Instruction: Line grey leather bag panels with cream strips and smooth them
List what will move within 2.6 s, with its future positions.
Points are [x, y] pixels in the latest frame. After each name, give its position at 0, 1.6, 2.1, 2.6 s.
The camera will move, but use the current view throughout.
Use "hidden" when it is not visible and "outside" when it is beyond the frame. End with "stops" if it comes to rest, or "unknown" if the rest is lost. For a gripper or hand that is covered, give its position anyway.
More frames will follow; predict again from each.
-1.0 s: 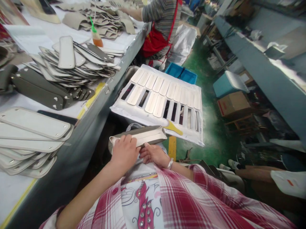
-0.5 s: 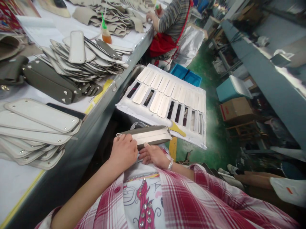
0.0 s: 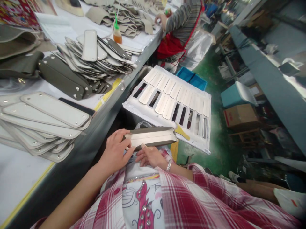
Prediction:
grey leather bag with cream strip: [149, 138] hidden hidden [154, 142]
yellow scraper: [181, 132] hidden hidden [189, 122]

